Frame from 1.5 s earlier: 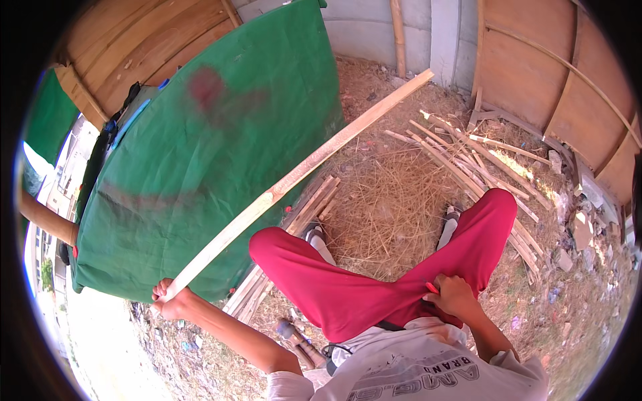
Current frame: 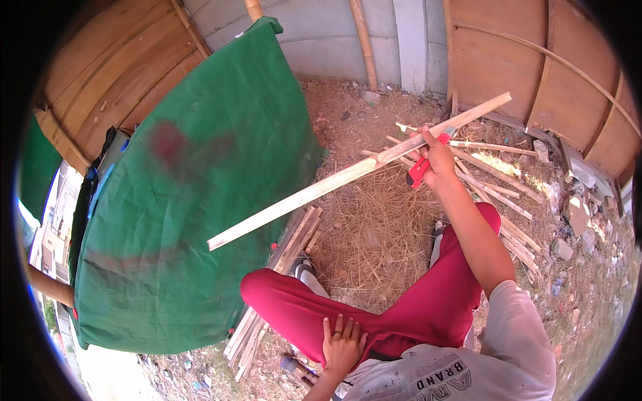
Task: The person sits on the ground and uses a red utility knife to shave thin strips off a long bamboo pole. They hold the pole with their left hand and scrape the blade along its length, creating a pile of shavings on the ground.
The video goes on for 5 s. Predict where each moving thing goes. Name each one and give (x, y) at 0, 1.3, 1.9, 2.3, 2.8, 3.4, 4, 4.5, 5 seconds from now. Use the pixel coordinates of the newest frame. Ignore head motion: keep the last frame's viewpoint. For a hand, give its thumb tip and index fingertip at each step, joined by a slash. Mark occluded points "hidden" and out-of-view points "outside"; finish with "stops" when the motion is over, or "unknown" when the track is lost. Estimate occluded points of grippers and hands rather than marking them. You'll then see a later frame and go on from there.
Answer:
long bamboo strip: (369, 164) (368, 172) (372, 172) (359, 183) (340, 216) (316, 243) (314, 262) (324, 285) (325, 301)
red utility knife: (425, 163) (420, 175) (424, 175) (412, 181) (394, 200) (388, 185) (364, 215) (350, 254) (348, 258)
left hand: (360, 334)/(350, 323) (309, 314)/(293, 297) (307, 318)/(287, 302) (257, 288)/(232, 272) (307, 263)/(293, 263) (298, 296)/(290, 301) (312, 301)/(306, 314) (328, 302)/(322, 313) (334, 313)/(332, 325)
right hand: (424, 129)/(418, 133) (421, 141)/(414, 143) (424, 142)/(416, 143) (410, 146)/(402, 147) (386, 164)/(376, 171) (375, 187)/(372, 182) (363, 220)/(360, 211) (351, 262)/(352, 248) (350, 264)/(351, 251)

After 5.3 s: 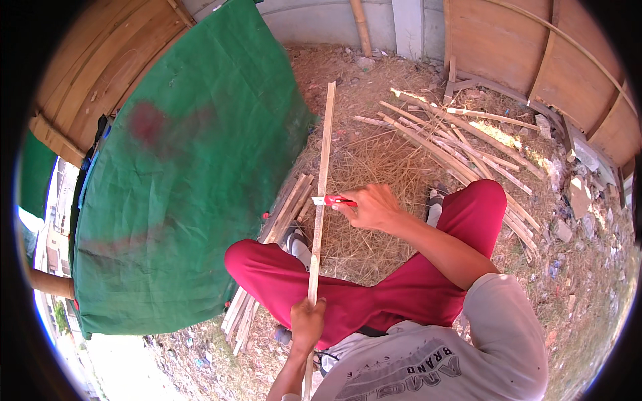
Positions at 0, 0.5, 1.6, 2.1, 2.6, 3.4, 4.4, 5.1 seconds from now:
long bamboo strip: (313, 283) (313, 298) (281, 319) (282, 300) (282, 298) (282, 298) (305, 278) (340, 252)
red utility knife: (339, 202) (347, 186) (421, 172) (377, 264) (368, 279) (359, 254) (368, 178) (379, 169)
left hand: (323, 300)/(321, 313) (322, 324)/(319, 337) (287, 364)/(279, 370) (294, 345)/(292, 356) (295, 345)/(294, 354) (295, 345)/(293, 353) (308, 324)/(299, 334) (346, 302)/(334, 309)
right hand: (339, 208)/(344, 199) (347, 193)/(351, 185) (401, 166)/(410, 164) (374, 276)/(391, 269) (362, 292)/(369, 291) (370, 272)/(367, 267) (350, 182)/(351, 188) (359, 168)/(362, 174)

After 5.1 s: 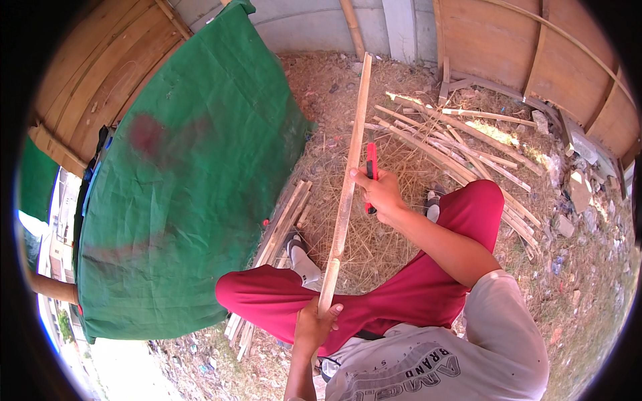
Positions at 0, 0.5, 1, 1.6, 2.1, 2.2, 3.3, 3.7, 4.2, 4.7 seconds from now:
long bamboo strip: (335, 256) (323, 254) (310, 245) (311, 245) (322, 273) (318, 275) (301, 304) (314, 297) (316, 278) (319, 263)
red utility knife: (371, 172) (341, 183) (326, 229) (326, 233) (346, 187) (342, 189) (403, 159) (363, 161) (327, 261) (331, 245)
left hand: (342, 304)/(331, 312) (339, 304)/(330, 313) (329, 290)/(319, 303) (322, 288)/(313, 297) (327, 317)/(319, 325) (322, 320)/(314, 328) (300, 372)/(295, 376) (326, 351)/(317, 355) (334, 315)/(324, 326) (332, 308)/(322, 315)
right hand: (351, 172)/(354, 178) (346, 184)/(349, 197) (329, 235)/(331, 225) (327, 241)/(335, 229) (345, 193)/(353, 189) (343, 195)/(348, 189) (396, 157)/(405, 159) (356, 167)/(363, 164) (330, 268)/(334, 260) (332, 251)/(337, 244)

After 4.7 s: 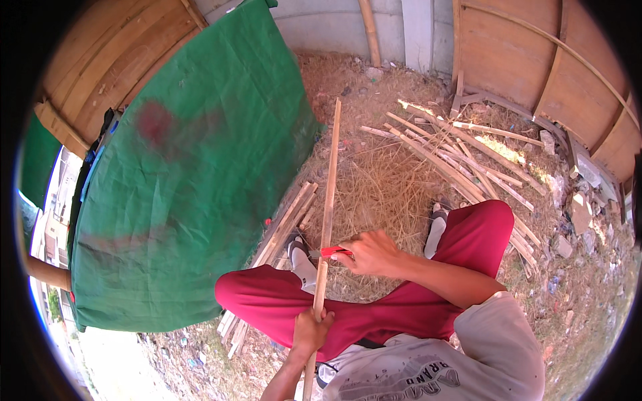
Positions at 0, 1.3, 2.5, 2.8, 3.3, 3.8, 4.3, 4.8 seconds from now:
long bamboo strip: (323, 269) (327, 304) (300, 299) (310, 269) (318, 260) (315, 273) (313, 283) (318, 304)
red utility knife: (337, 252) (362, 191) (394, 189) (355, 214) (338, 243) (336, 237) (347, 211) (386, 177)
left hand: (333, 314)/(323, 321) (326, 355)/(317, 359) (312, 357)/(300, 359) (327, 328)/(308, 327) (335, 307)/(318, 306) (327, 320)/(312, 316) (315, 346)/(301, 343) (307, 376)/(291, 373)
right hand: (338, 257)/(343, 250) (363, 193)/(375, 196) (392, 191)/(400, 192) (352, 217)/(356, 214) (336, 249)/(339, 242) (335, 242)/(340, 235) (347, 213)/(354, 210) (382, 178)/(393, 182)

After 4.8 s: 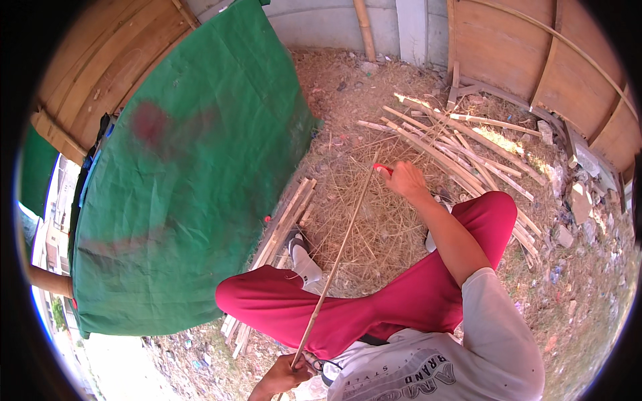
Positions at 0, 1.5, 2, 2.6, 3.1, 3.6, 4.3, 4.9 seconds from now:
long bamboo strip: (321, 301) (273, 295) (274, 294) (278, 294) (272, 272) (285, 264) (324, 205) (330, 162)
red utility knife: (385, 170) (409, 157) (418, 155) (407, 168) (420, 184) (406, 190) (421, 153) (436, 141)
left hand: (312, 374)/(295, 371) (276, 345)/(268, 343) (278, 345)/(270, 345) (281, 343)/(272, 340) (246, 323)/(244, 320) (251, 315)/(249, 312) (272, 267)/(258, 240) (259, 299)/(241, 288)
right hand: (382, 171)/(392, 176) (397, 153)/(401, 165) (407, 152)/(412, 156) (396, 176)/(412, 176) (411, 189)/(407, 176) (403, 194)/(386, 173) (411, 160)/(404, 147) (424, 142)/(421, 130)

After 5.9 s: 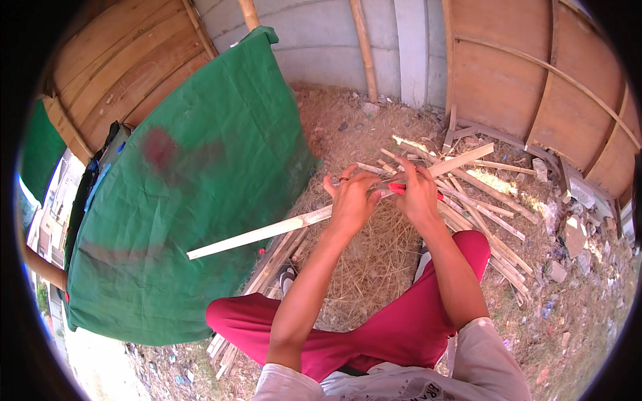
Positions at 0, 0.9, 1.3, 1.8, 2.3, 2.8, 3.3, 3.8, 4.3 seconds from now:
long bamboo strip: (341, 208) (329, 206) (327, 200) (293, 189) (269, 173) (311, 153) (344, 137) (302, 210) (360, 201)
red utility knife: (405, 189) (426, 188) (429, 183) (402, 185) (384, 206) (400, 202) (405, 200) (399, 203) (403, 206)
left hand: (378, 194)/(376, 184) (272, 286)/(266, 281) (238, 338)/(239, 327) (284, 298)/(257, 282) (333, 192)/(335, 183) (272, 212)/(280, 217) (282, 197)/(287, 205) (275, 248)/(272, 247) (314, 227)/(315, 238)
right hand: (401, 191)/(398, 160) (417, 187)/(417, 158) (416, 184)/(420, 156) (383, 191)/(393, 173) (362, 208)/(372, 188) (392, 186)/(394, 181) (396, 181)/(389, 187) (384, 183)/(383, 193) (395, 174)/(392, 181)

